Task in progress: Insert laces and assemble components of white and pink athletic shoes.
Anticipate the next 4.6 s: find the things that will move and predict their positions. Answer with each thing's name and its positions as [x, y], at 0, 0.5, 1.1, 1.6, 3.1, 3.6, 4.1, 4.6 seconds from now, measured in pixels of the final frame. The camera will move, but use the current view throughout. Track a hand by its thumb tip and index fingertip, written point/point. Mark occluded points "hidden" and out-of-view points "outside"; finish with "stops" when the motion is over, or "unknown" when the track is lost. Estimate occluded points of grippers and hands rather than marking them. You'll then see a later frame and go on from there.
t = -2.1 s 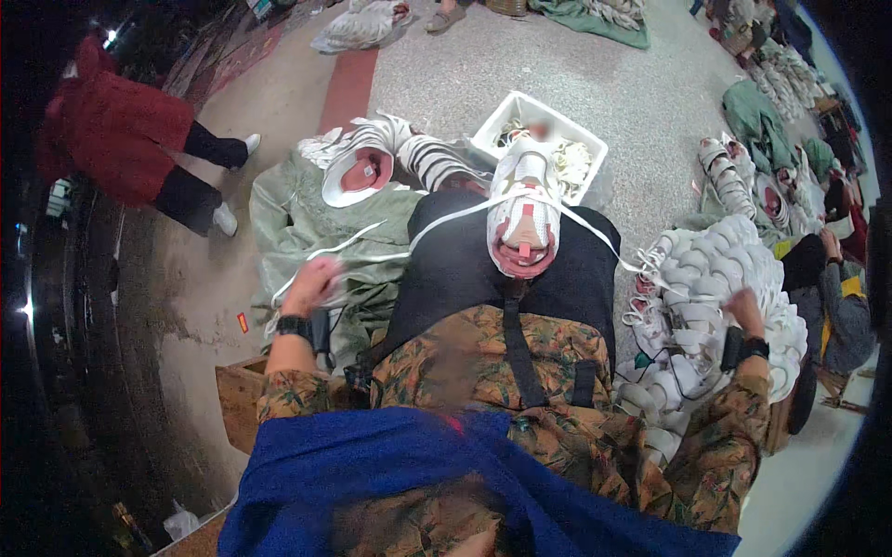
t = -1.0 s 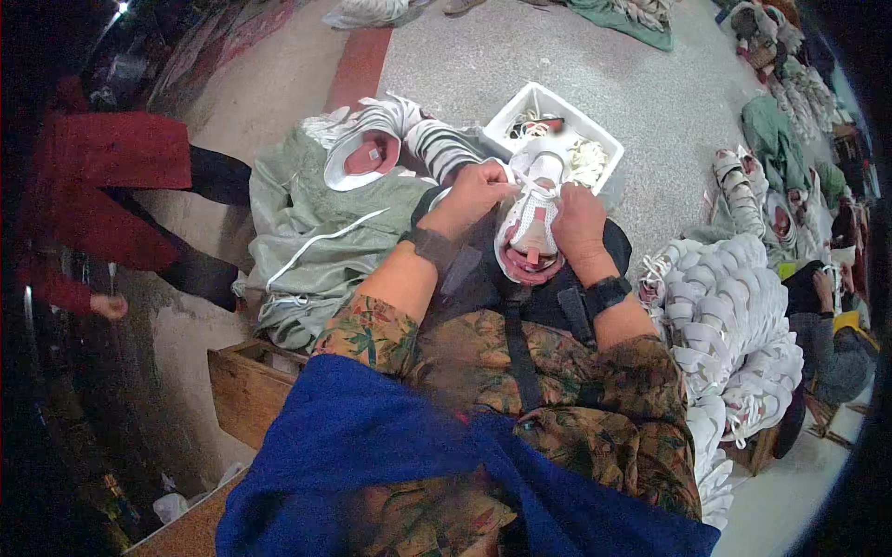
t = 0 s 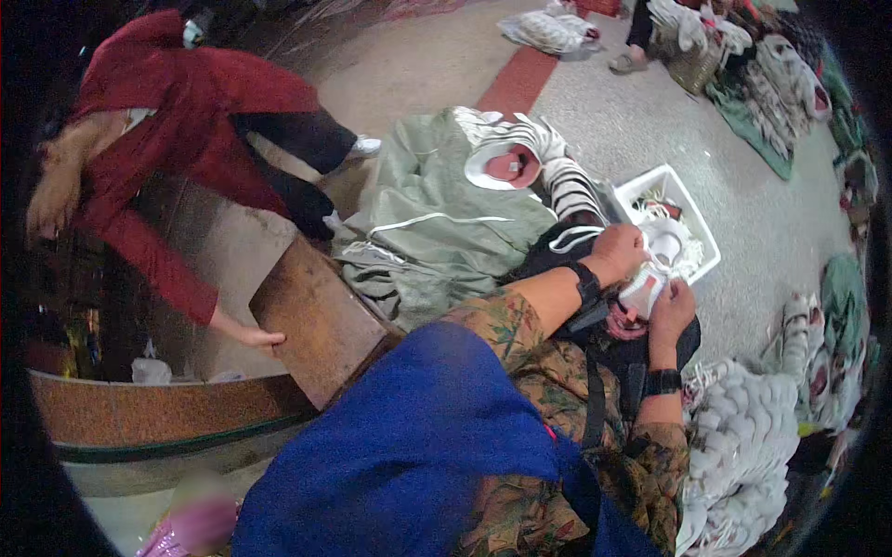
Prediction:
white shoelace: [652, 265] [601, 230] [635, 255] [642, 256] [636, 263] [648, 261] [646, 264] [641, 261]
left hand: [644, 253]/[634, 252] [639, 278]/[636, 267] [629, 258]/[626, 256] [622, 258]/[620, 253] [430, 225]/[430, 221] [637, 244]/[635, 237] [640, 248]/[632, 253] [615, 241]/[610, 238]
right hand: [666, 285]/[669, 283] [645, 268]/[649, 266] [631, 263]/[641, 266] [626, 312]/[627, 310] [717, 395]/[718, 392] [668, 276]/[669, 268] [665, 266]/[659, 274] [688, 296]/[689, 295]

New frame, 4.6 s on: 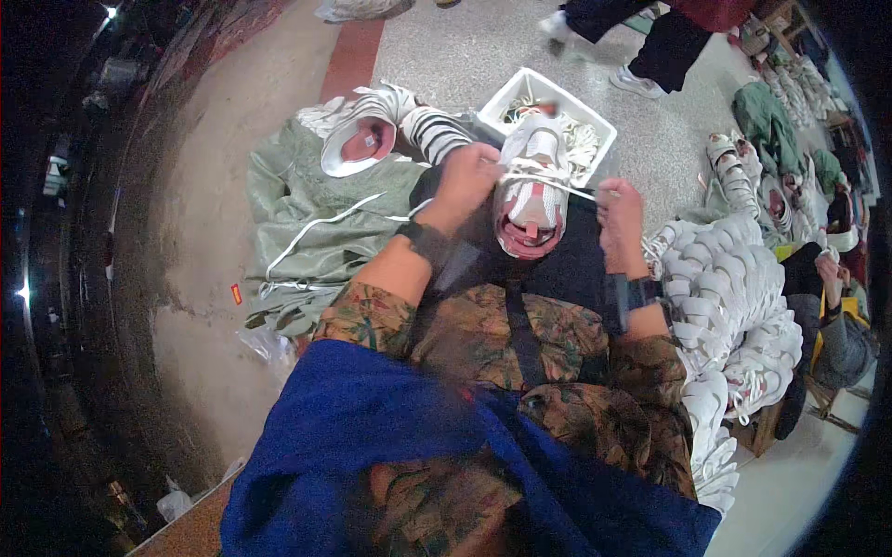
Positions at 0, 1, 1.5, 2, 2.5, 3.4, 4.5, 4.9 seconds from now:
white and pink athletic shoe: [531, 188] [531, 188] [531, 188] [531, 188] [531, 188] [534, 191] [522, 179] [534, 167]
white shoelace: [535, 174] [538, 176] [525, 180] [540, 182] [542, 171] [537, 170] [519, 167] [525, 166]
left hand: [498, 166]/[492, 164] [463, 182]/[461, 176] [285, 253]/[283, 260] [367, 215]/[360, 228] [517, 171]/[512, 177] [516, 171]/[513, 179] [514, 174]/[504, 173] [527, 192]/[522, 184]
right hand: [602, 188]/[603, 187] [621, 216]/[622, 211] [724, 288]/[720, 292] [677, 257]/[679, 267] [569, 186]/[573, 193] [556, 197]/[568, 195] [532, 189]/[534, 187] [533, 186]/[530, 182]

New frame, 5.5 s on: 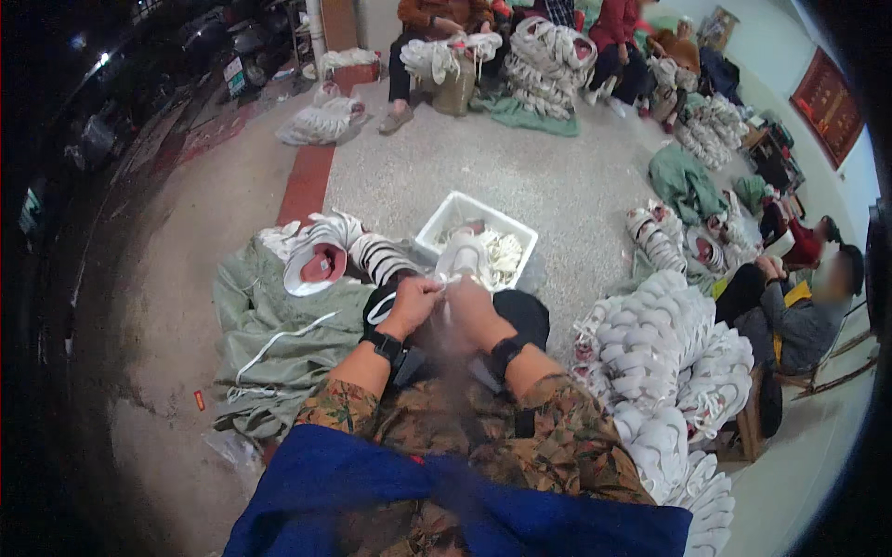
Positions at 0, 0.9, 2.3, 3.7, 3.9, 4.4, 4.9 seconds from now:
white and pink athletic shoe: [457, 281] [469, 288] [461, 288] [472, 292] stops
white shoelace: [446, 283] [488, 299] [463, 285] [477, 283] [474, 282] [471, 282] [479, 280]
left hand: [441, 294]/[440, 295] [487, 291]/[487, 288] [458, 310]/[460, 310] [468, 292]/[464, 292] [472, 298]/[469, 295] [465, 297]/[465, 293] [477, 300]/[478, 295]
right hand: [453, 300]/[453, 297] [514, 309]/[515, 307] [477, 304]/[472, 297] [488, 291]/[483, 296] [487, 291]/[481, 295] [488, 289]/[483, 294] [496, 285]/[490, 289]

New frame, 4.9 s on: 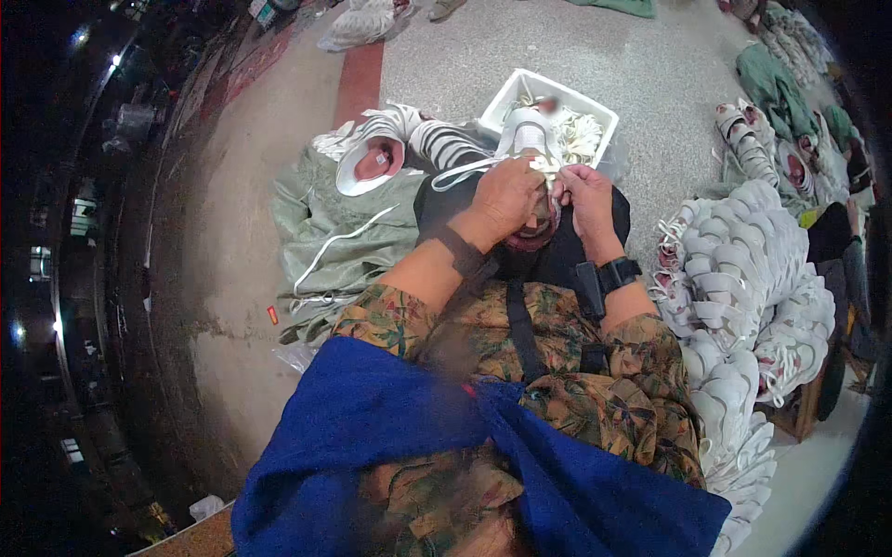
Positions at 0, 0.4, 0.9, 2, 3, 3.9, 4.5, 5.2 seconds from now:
white shoelace: [542, 167] [543, 165] [515, 169] [508, 169] [514, 163] [520, 163] stops
left hand: [540, 191]/[540, 184] [537, 170]/[535, 166] [473, 176]/[472, 183] [494, 210]/[493, 215] [504, 195]/[497, 182] [513, 197]/[515, 183] [513, 185]/[512, 183] [515, 182]/[511, 179]
right hand: [564, 173]/[557, 177] [560, 173]/[554, 178] [552, 182]/[554, 184] [540, 187]/[541, 189] [529, 180]/[529, 176] [537, 180]/[536, 177] [536, 185]/[536, 181] [524, 228]/[531, 178]

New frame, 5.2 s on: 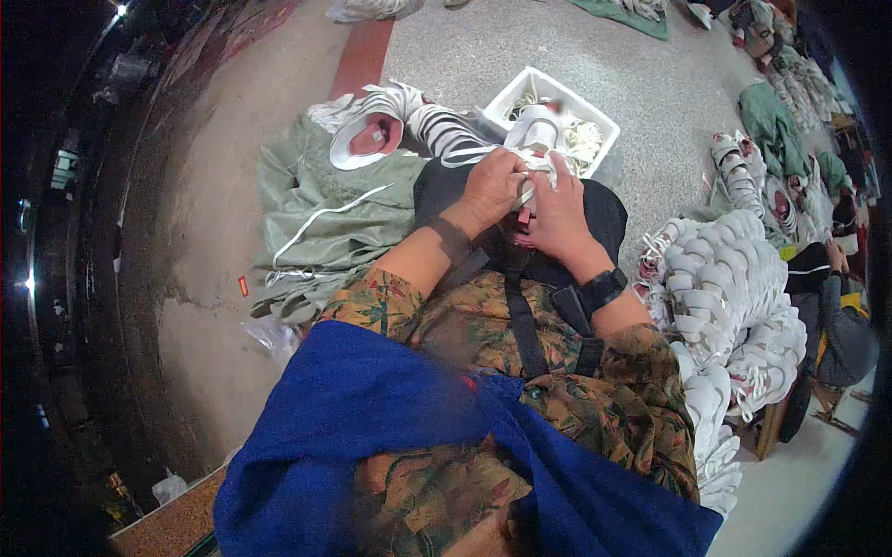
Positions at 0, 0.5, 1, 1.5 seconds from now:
left hand: [522, 177]/[519, 174] [524, 173]/[519, 171] [524, 171]/[521, 168] [528, 159]/[524, 163]
right hand: [525, 224]/[539, 175] [532, 199]/[542, 186] [535, 189]/[542, 181] [538, 195]/[539, 180]

